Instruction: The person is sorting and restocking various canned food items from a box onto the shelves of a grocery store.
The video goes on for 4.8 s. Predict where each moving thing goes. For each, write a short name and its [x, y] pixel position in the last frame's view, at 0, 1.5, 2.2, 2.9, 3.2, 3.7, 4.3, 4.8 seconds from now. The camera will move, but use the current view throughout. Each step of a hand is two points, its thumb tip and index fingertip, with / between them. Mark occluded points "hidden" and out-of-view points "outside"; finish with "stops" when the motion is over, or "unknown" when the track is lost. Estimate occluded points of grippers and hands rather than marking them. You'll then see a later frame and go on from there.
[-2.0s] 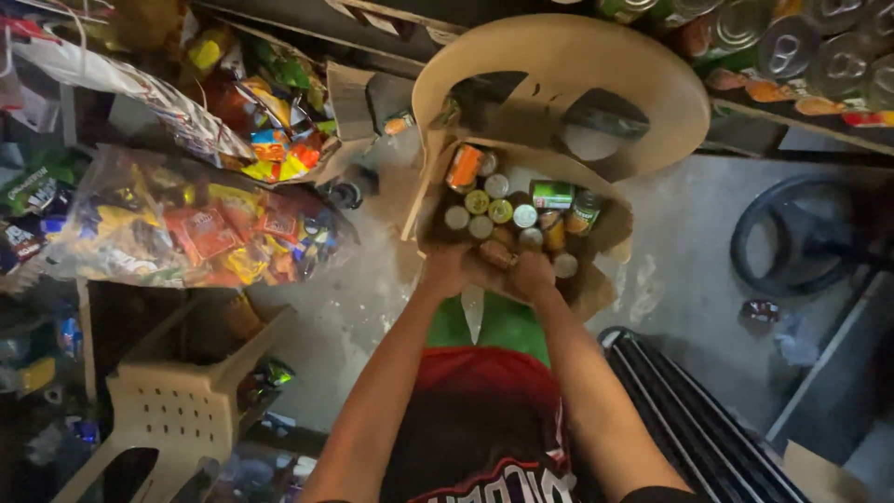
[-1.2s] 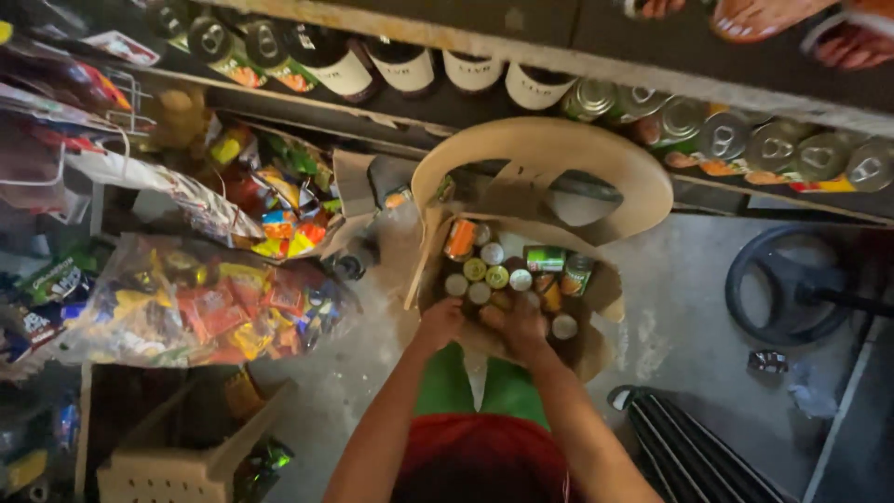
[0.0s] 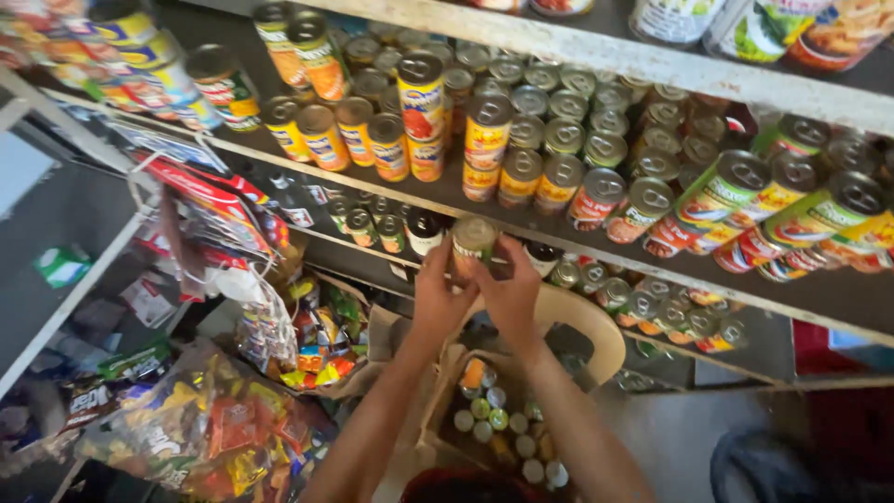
Fresca tuna can with green and orange label: [472, 246] [383, 91] [382, 106] stops
Argentina corned beef can: hidden hidden hidden hidden hidden hidden [581, 417] [534, 331]
left hand: [480, 275]/[457, 231] [396, 125]/[360, 89] [440, 241]/[434, 229] [511, 451]/[513, 428] [508, 463]/[505, 447] [504, 455]/[505, 445] [551, 402]/[553, 397] [532, 337]/[523, 317]
right hand: [472, 262]/[488, 238] [376, 170]/[406, 128] [421, 264]/[432, 230] [548, 462]/[546, 453] [560, 498]/[574, 467] [582, 483]/[588, 465] [602, 439]/[605, 407] [533, 366]/[562, 346]

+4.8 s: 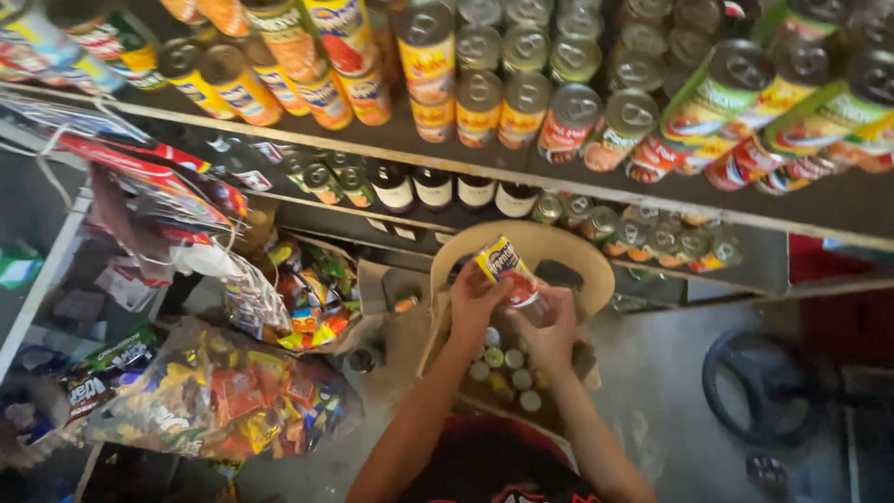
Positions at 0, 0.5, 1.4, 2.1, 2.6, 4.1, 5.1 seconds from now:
Argentina corned beef can: [508, 274] [370, 172] [180, 17] [182, 24] [185, 16] [184, 13] hidden
left hand: [507, 280]/[495, 259] [390, 203]/[367, 170] [206, 58]/[146, 2] [213, 68]/[160, 32] [195, 52]/[163, 28] [199, 64]/[151, 27] [504, 379]/[502, 374]
right hand: [509, 312]/[539, 287] [385, 223]/[405, 199] [226, 113]/[201, 46] [223, 119]/[209, 43] [225, 112]/[209, 37] [240, 137]/[226, 71] [493, 387]/[501, 375]

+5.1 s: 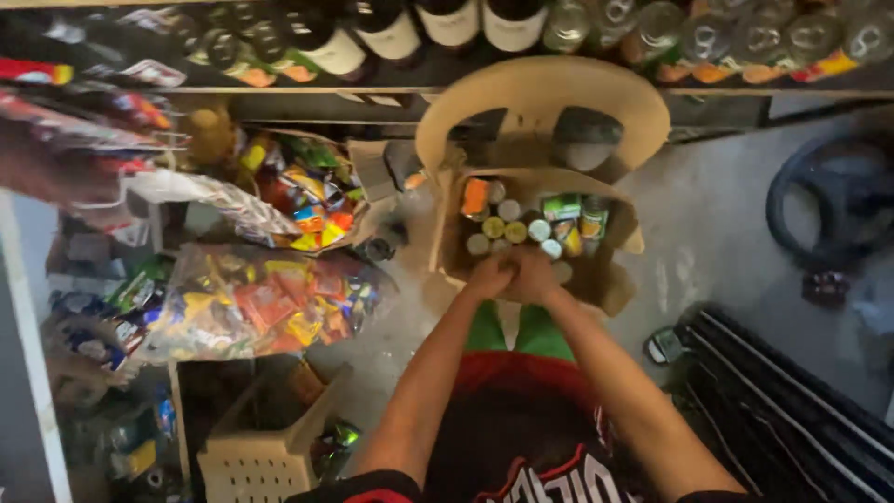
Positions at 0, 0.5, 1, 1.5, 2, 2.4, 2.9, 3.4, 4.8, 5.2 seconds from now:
short yellow can with red lettering: [568, 239] [568, 239] [563, 237] [577, 224] [560, 171] [404, 70] outside outside outside outside
left hand: [514, 267]/[512, 260] [520, 283]/[512, 261] [510, 281]/[505, 261] [545, 245]/[545, 234] [534, 200]/[532, 150] [426, 156]/[366, 56] outside outside [522, 109]/[530, 73] [533, 259]/[527, 234]
right hand: [502, 279]/[511, 263] [560, 249]/[577, 236] [562, 241]/[569, 249] [600, 230]/[576, 229] [608, 148]/[579, 158] [417, 94]/[418, 26] outside outside [522, 109]/[540, 74] [550, 251]/[555, 235]

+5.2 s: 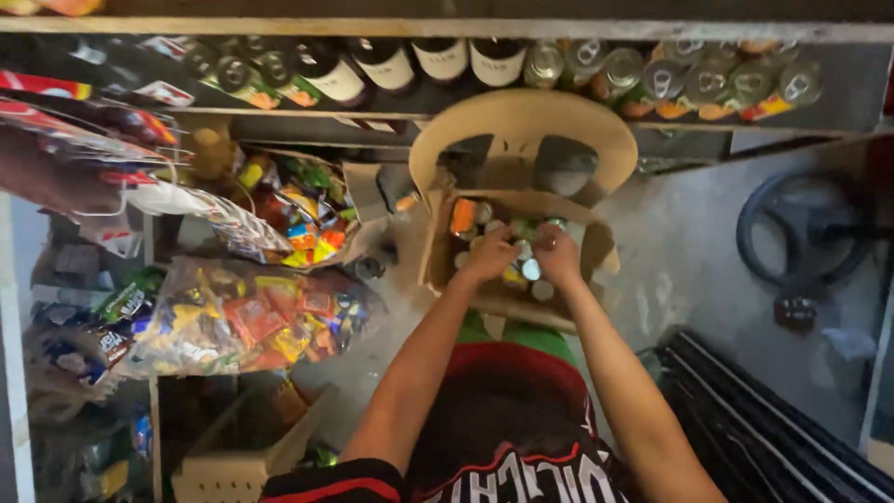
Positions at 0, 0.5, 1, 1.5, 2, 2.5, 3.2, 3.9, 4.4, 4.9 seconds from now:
Fresca tuna can with green and orange label: hidden [550, 226] [549, 216] [547, 230] [443, 188] [37, 30] outside outside outside outside
left hand: [520, 249]/[516, 227] [485, 281]/[481, 257] [492, 275]/[487, 257] [503, 265]/[497, 260] [463, 210]/[429, 183] [122, 70]/[54, 37] outside outside [109, 65]/[79, 42] [474, 218]/[474, 205]
right hand: [537, 242]/[542, 228] [543, 252]/[558, 245] [531, 228]/[553, 217] [538, 239]/[546, 251] [455, 211]/[462, 186] [176, 126]/[116, 30] outside outside [91, 94]/[28, 30] [475, 226]/[466, 204]

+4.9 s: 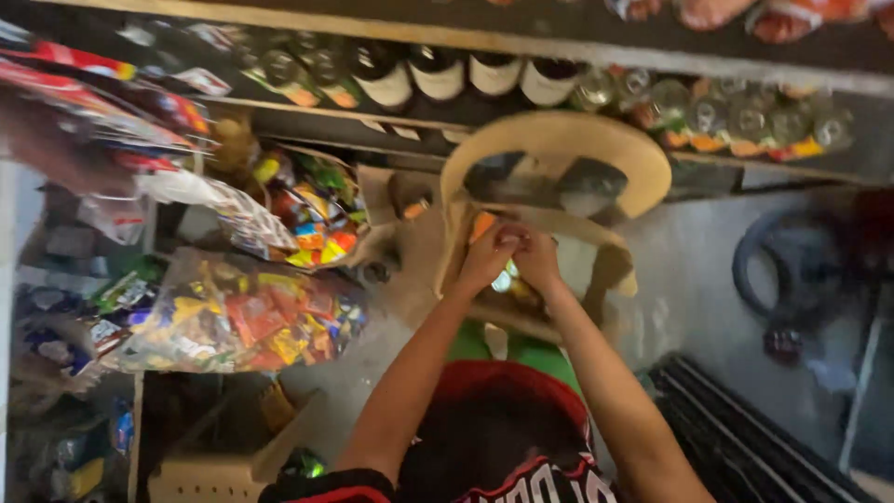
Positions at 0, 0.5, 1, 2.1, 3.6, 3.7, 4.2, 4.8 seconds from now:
bright green can: [533, 235] [533, 235] [528, 236] [560, 196] hidden hidden hidden hidden
left hand: [516, 237]/[514, 225] [501, 286]/[496, 267] [501, 279]/[496, 267] [577, 222]/[562, 195] unknown
right hand: [514, 246]/[507, 224] [542, 261]/[550, 255] [536, 245]/[543, 237] [580, 233]/[599, 200] unknown

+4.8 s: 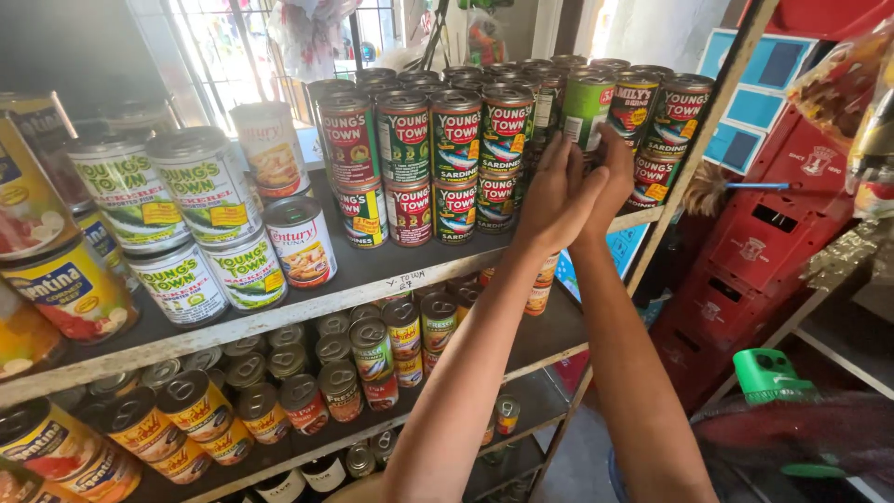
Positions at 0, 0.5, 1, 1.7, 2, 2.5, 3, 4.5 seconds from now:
bright green can: [585, 109] [583, 109] [574, 127] stops
left hand: [604, 173]/[567, 134] [597, 175]/[564, 136] [598, 252]/[588, 215] outside outside outside outside [498, 400]/[463, 343]
right hand: [581, 149]/[602, 127] [576, 164]/[595, 154] [563, 222]/[574, 210] outside outside outside outside [498, 386]/[516, 339]

